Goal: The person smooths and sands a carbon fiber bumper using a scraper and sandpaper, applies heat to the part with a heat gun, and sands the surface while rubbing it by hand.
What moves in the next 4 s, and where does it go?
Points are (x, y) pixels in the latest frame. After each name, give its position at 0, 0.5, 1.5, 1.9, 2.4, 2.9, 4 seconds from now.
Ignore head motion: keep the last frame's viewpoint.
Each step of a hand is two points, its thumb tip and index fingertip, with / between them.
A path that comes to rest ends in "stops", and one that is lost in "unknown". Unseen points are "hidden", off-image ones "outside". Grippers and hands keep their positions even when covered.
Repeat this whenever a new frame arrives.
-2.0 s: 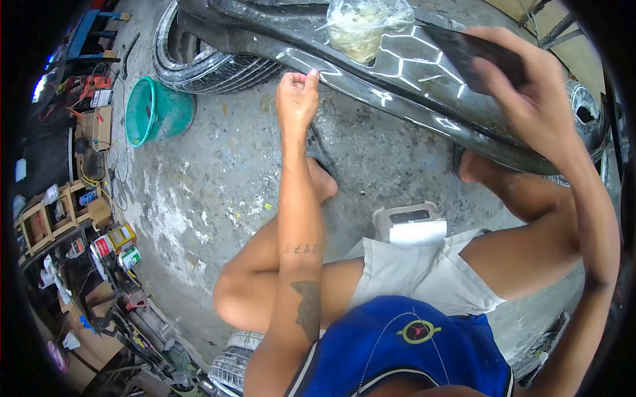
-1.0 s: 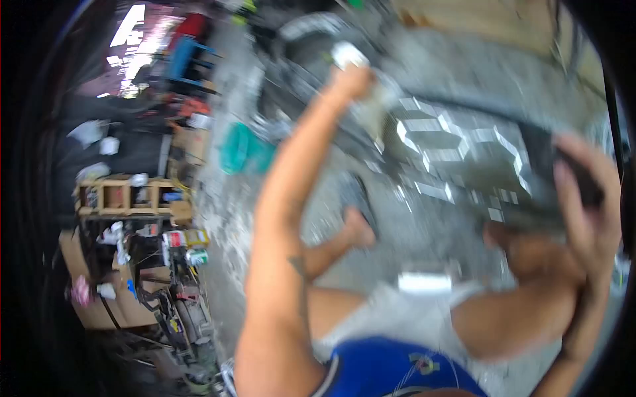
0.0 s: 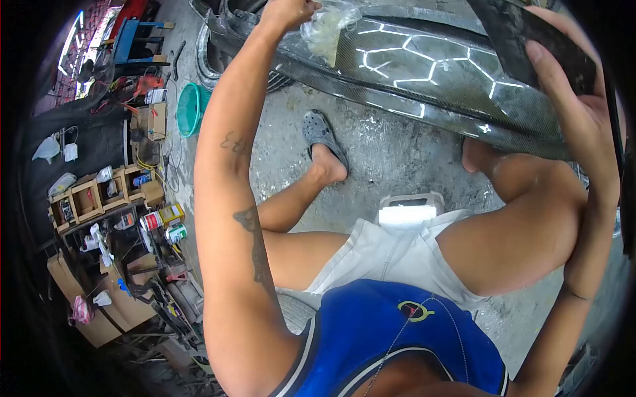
flat metal scraper: (527, 42) (527, 47) (528, 60) (521, 79) (421, 129) (394, 110) (400, 104)
left hand: (314, 2)/outside (305, 9)/(308, 5) (305, 3)/outside (316, 5)/(318, 0) (307, 17)/(316, 14) (308, 20)/(311, 13) (351, 51)/(346, 49)

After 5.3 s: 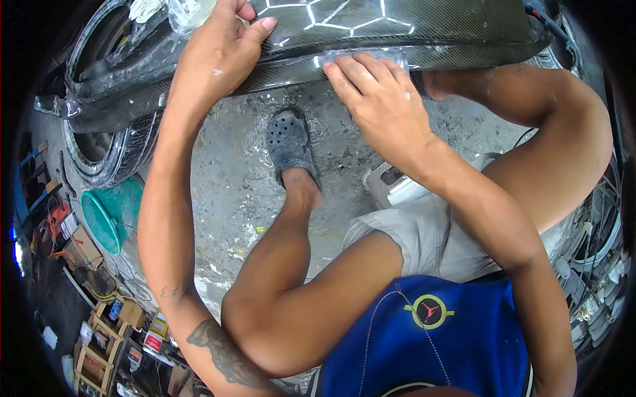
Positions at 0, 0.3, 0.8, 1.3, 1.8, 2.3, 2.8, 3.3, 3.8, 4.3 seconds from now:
flat metal scraper: (364, 62) (356, 60) (367, 69) (352, 59) (343, 61) (335, 61) (360, 47) (373, 126) (381, 126) (385, 128)
left hand: (270, 20)/(250, 19) (265, 25)/(249, 23) (265, 20)/(248, 24) (269, 21)/(251, 26) (266, 21)/(245, 28) (266, 24)/(246, 25) (250, 15)/(237, 25) (321, 82)/(315, 61) (320, 83)/(318, 74) (323, 70)/(318, 50)
right hand: (353, 98)/(334, 63) (341, 94)/(325, 62) (364, 109)/(340, 75) (340, 94)/(320, 60) (332, 101)/(309, 68) (320, 95)/(303, 64) (357, 94)/(330, 53) (384, 167)/(348, 148) (402, 159)/(362, 134) (409, 152)/(373, 124)

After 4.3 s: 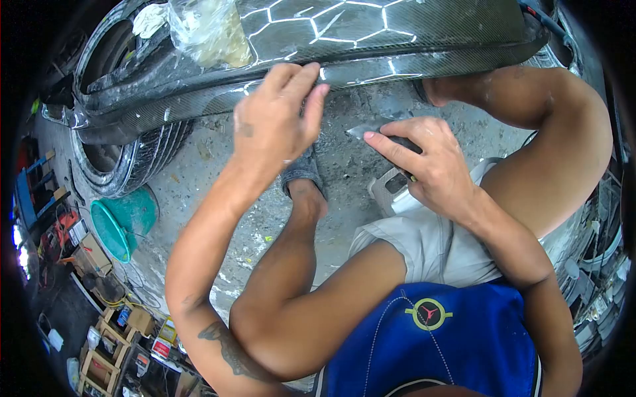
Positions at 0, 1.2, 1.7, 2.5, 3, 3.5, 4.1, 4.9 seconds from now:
flat metal scraper: (383, 139) (381, 148) (355, 75) (375, 114) (375, 90) (352, 97) (379, 90) (311, 77)
left hand: (320, 86)/(315, 66) (326, 93)/(326, 66) (286, 93)/(275, 85) (307, 67)/(324, 53) (302, 150)/(320, 136) (298, 112)/(308, 98) (299, 111)/(316, 97) (219, 58)/(205, 58)
right hand: (408, 162)/(370, 136) (406, 168)/(369, 147) (348, 120)/(324, 89) (399, 143)/(371, 107) (408, 113)/(371, 76) (403, 116)/(350, 78) (414, 113)/(378, 73) (308, 117)/(283, 84)

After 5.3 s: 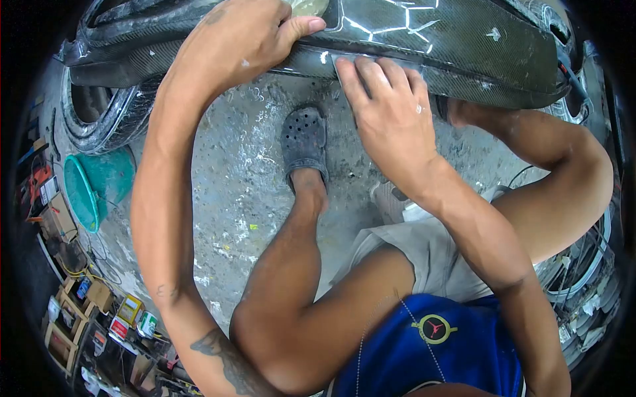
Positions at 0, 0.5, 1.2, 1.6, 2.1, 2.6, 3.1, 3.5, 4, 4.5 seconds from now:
flat metal scraper: (378, 64) (377, 63) (373, 60) (368, 65) (404, 131) (420, 112) (371, 91) (360, 83) (346, 66) (352, 60)
left hand: (322, 23)/(271, 29) (318, 15)/(267, 26) (312, 28)/(275, 24) (324, 27)/(264, 23) (326, 81)/(351, 55) (327, 111)/(329, 101) (308, 77)/(313, 69) outside outside (304, 25)/(271, 23)
right hand: (359, 100)/(347, 62) (362, 108)/(350, 60) (357, 93)/(345, 58) (337, 99)/(328, 56) (416, 166)/(392, 125) (427, 110)/(419, 90) (381, 83)/(377, 63) (393, 125)/(364, 71) (347, 114)/(328, 67) (331, 101)/(320, 59)

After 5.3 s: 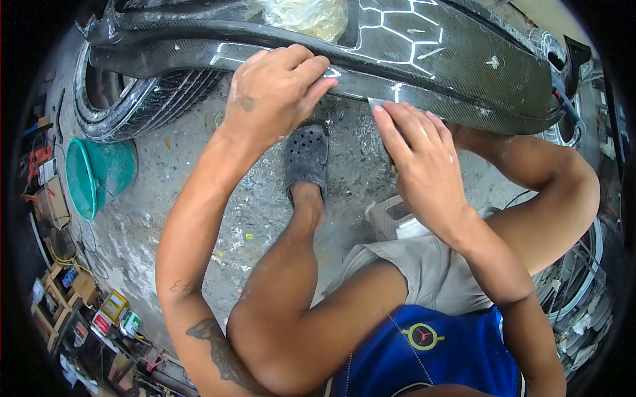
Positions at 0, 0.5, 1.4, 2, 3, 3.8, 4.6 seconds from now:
flat metal scraper: (393, 111) (360, 79) (395, 153) (404, 168) (463, 146) (436, 182) (421, 187)
left hand: (331, 80)/(322, 66) (275, 35)/(264, 31) (338, 72)/(306, 56) outside (237, 31)/(206, 19) (357, 82)/(377, 65) (351, 63)/(357, 55)
right hand: (397, 150)/(382, 107) (340, 115)/(332, 76) (397, 195)/(380, 156) (424, 201)/(405, 167) (471, 154)/(466, 118) (438, 190)/(430, 157) (427, 197)/(415, 167)

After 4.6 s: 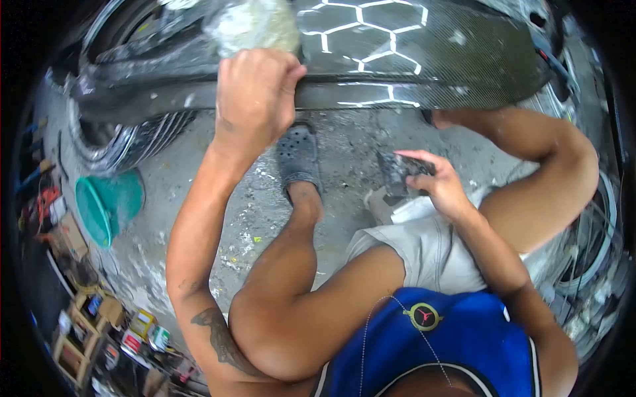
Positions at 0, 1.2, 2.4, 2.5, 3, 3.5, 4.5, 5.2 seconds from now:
flat metal scraper: (402, 173) (395, 172) (389, 175) (391, 174) (432, 183) hidden (541, 48) hidden
clear plastic bag of yellowish filler: (253, 28) (253, 28) (253, 28) (253, 28) (253, 28) (253, 28) outside (430, 31)
dark blue corded heat gun: (547, 57) (547, 57) (547, 57) (547, 57) (547, 57) (547, 57) hidden (621, 175)
left hand: (299, 70)/(300, 62) (199, 120)/(197, 97) (187, 108)/(189, 84) (176, 103)/(177, 87) (220, 3)/outside unknown
right hand: (410, 182)/(394, 153) (400, 182)/(383, 156) (396, 183)/(376, 160) (396, 183)/(378, 161) (442, 193)/(428, 163) (614, 229)/(622, 206) (548, 55)/(539, 47) unknown

